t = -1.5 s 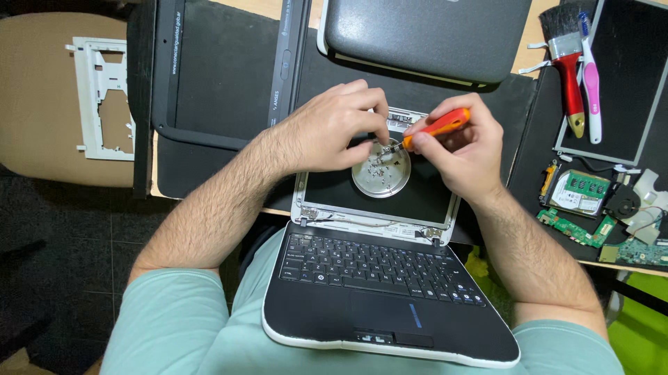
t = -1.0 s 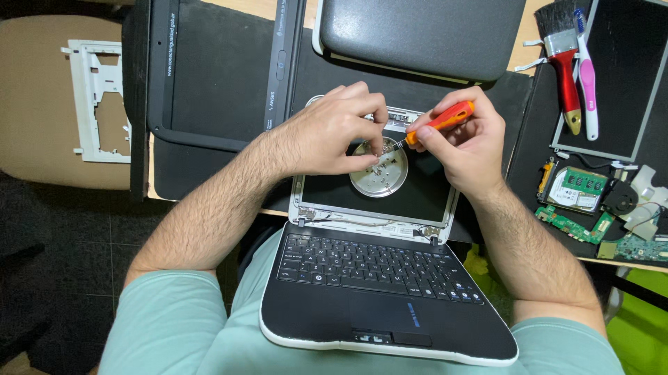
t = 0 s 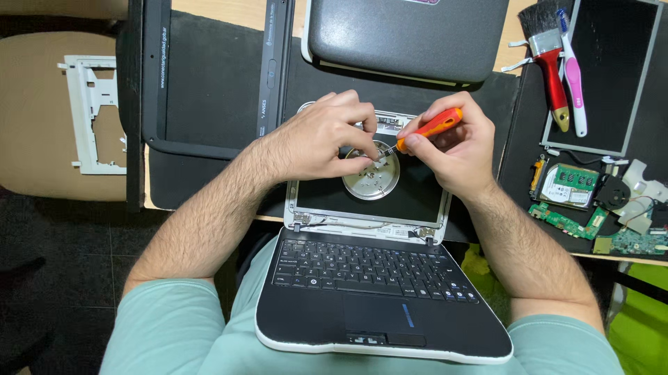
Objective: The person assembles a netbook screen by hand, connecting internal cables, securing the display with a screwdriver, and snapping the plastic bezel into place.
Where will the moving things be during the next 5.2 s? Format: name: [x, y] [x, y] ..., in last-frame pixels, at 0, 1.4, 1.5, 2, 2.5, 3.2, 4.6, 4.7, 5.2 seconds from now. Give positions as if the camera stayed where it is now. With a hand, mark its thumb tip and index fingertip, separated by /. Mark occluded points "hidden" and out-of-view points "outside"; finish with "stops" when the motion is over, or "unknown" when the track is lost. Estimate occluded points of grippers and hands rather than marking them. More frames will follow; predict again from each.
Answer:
orange and red screwdriver: [430, 129] [434, 135] [435, 137] [464, 141] [505, 222] [492, 227] [461, 230] stops
tiny metal screw: [378, 157] [377, 152] [378, 151] [409, 161] [449, 223] [450, 222] hidden hidden hidden
left hand: [369, 160]/[369, 160] [376, 154]/[368, 152] [376, 154]/[369, 152] [387, 162]/[374, 146] [438, 227]/[439, 221] [430, 229]/[439, 222] [408, 236]/[435, 224] stops
right hand: [406, 134]/[426, 115] [411, 137]/[436, 121] [408, 141]/[435, 126] [443, 144]/[469, 121] [497, 217]/[517, 206] [475, 217]/[492, 214] [469, 246]/[460, 234] [476, 243]/[475, 239] [457, 229]/[484, 248]

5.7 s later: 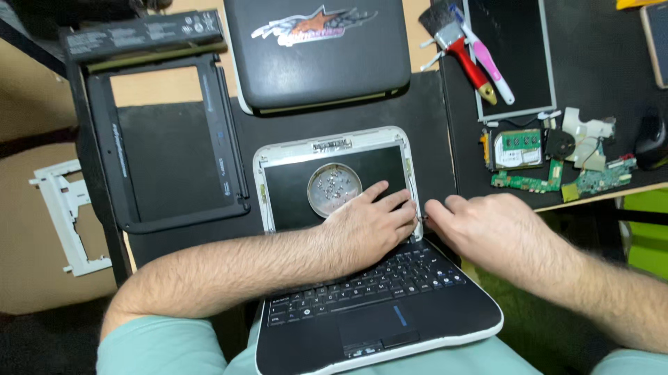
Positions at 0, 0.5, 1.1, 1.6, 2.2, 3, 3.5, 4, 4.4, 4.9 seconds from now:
orange and red screwdriver: [429, 219] [429, 220] [429, 221] [428, 221] [444, 212] [470, 197] [387, 143] [370, 135] [363, 142] [362, 143]
left hand: [392, 238]/[414, 223] [391, 240]/[411, 224] [392, 238]/[411, 222] [390, 240]/[410, 223] [393, 238]/[410, 224] [400, 236]/[407, 224] [315, 145]/[307, 148] [313, 158]/[315, 158] [316, 166]/[320, 165] [316, 163]/[319, 164]
right hand: [437, 222]/[451, 223] [473, 230]/[448, 233] [455, 225]/[459, 233] [432, 225]/[450, 224] [457, 225]/[447, 231] [457, 204]/[462, 189] [370, 156]/[371, 142] [353, 144]/[358, 134] [345, 152]/[351, 142] [345, 152]/[351, 142]

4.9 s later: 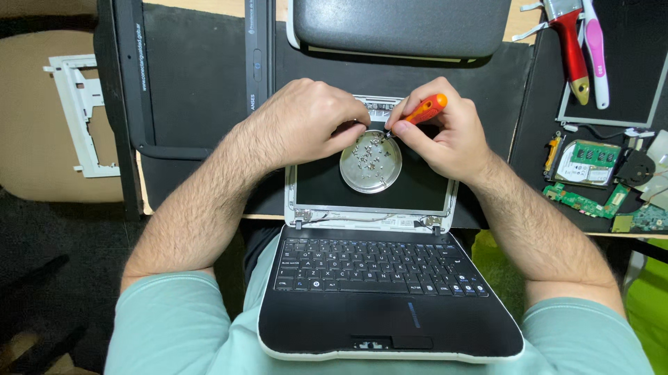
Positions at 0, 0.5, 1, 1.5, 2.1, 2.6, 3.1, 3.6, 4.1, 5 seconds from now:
orange and red screwdriver: [417, 116] [441, 102] [451, 107] [448, 113] [444, 124] [453, 124] [450, 127] [450, 127] [450, 127] [441, 131]
left hand: [358, 125]/[361, 127] [386, 148]/[380, 132] [385, 142]/[383, 139] [393, 149]/[378, 138] [388, 148]/[379, 137] stops
right hand: [394, 121]/[406, 111] [419, 110]/[434, 97] [429, 113]/[442, 101] [422, 119]/[438, 106] [410, 132]/[430, 119] [419, 130]/[440, 120] [417, 133]/[436, 122] [417, 134]/[437, 123] [418, 133]/[435, 122] [406, 138]/[426, 128]

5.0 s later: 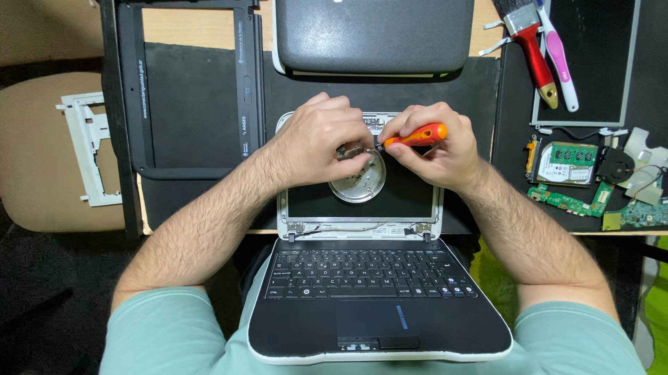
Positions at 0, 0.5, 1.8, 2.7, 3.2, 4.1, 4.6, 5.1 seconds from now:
orange and red screwdriver: [415, 138] [501, 116] [488, 124] [485, 129] [482, 129] [483, 131] [484, 128] [467, 132]
tiny metal screw: [372, 150] [445, 131] [445, 136] [445, 138] [445, 138] [445, 138] [447, 138] hidden
left hand: [371, 154]/[365, 147] [395, 186]/[383, 148] [424, 185]/[421, 149] [428, 188]/[428, 148] [426, 190]/[427, 149] [427, 188]/[429, 148] [428, 189]/[432, 145] [427, 192]/[431, 143]
right hand: [384, 146]/[401, 136] [482, 120]/[484, 105] [471, 117]/[477, 115] [466, 121]/[474, 120] [463, 122]/[473, 121] [462, 123]/[472, 122] [463, 119]/[470, 123] [473, 135]/[474, 124]

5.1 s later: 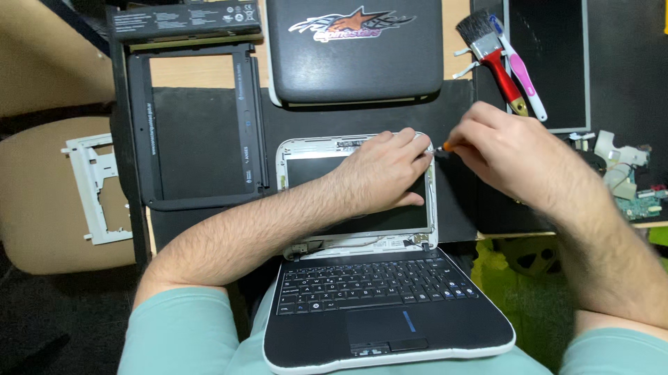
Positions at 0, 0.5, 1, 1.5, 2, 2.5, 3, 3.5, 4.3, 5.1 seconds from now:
orange and red screwdriver: [451, 147] [439, 149] [438, 149] [440, 148] [439, 151] [436, 149] [442, 149] [441, 150] [438, 149] [431, 155]
left hand: [422, 205]/[420, 159] [421, 206]/[418, 158] [419, 208]/[420, 156] [413, 209]/[419, 157] [415, 208]/[419, 157] [415, 206]/[417, 159] [415, 205]/[415, 160] [415, 202]/[418, 161] [413, 204]/[418, 161] [331, 147]/[337, 136]
right hand: [457, 149]/[456, 140] [447, 151]/[464, 146] [443, 143]/[465, 147] [440, 141]/[460, 132] [445, 148]/[449, 145] [439, 145]/[466, 147] [445, 148]/[458, 149] [446, 148]/[450, 141] [444, 150]/[447, 142] [411, 169]/[416, 156]

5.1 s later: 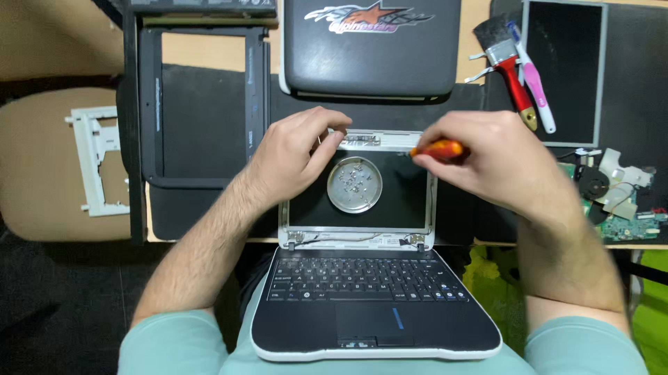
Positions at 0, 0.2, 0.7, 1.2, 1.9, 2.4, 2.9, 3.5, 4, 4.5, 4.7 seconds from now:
orange and red screwdriver: [438, 151] [409, 139] [393, 151] [387, 154] [399, 133] [405, 133] [412, 140] [416, 151] [418, 154] [419, 153] [422, 147]
tiny metal screw: hidden hidden hidden hidden [363, 174] [360, 171] [363, 170] [365, 169] [366, 161] [367, 162] [376, 163]
left hand: [338, 133]/[346, 124] [333, 139]/[350, 133] [341, 150]/[349, 142] [346, 157]/[349, 147] [361, 178]/[357, 173] [354, 172]/[349, 167] [360, 172]/[357, 170] [361, 169]/[359, 167] [362, 161]/[361, 158] [362, 163]/[361, 158] [356, 155]/[355, 144]
right hand: [417, 163]/[424, 150] [383, 142]/[395, 149] [373, 159]/[380, 151] [367, 162]/[375, 153] [389, 130]/[396, 124] [392, 134]/[398, 125] [396, 143]/[407, 133] [401, 156]/[414, 141] [392, 160]/[409, 148] [391, 159]/[408, 145] [397, 156]/[419, 135]

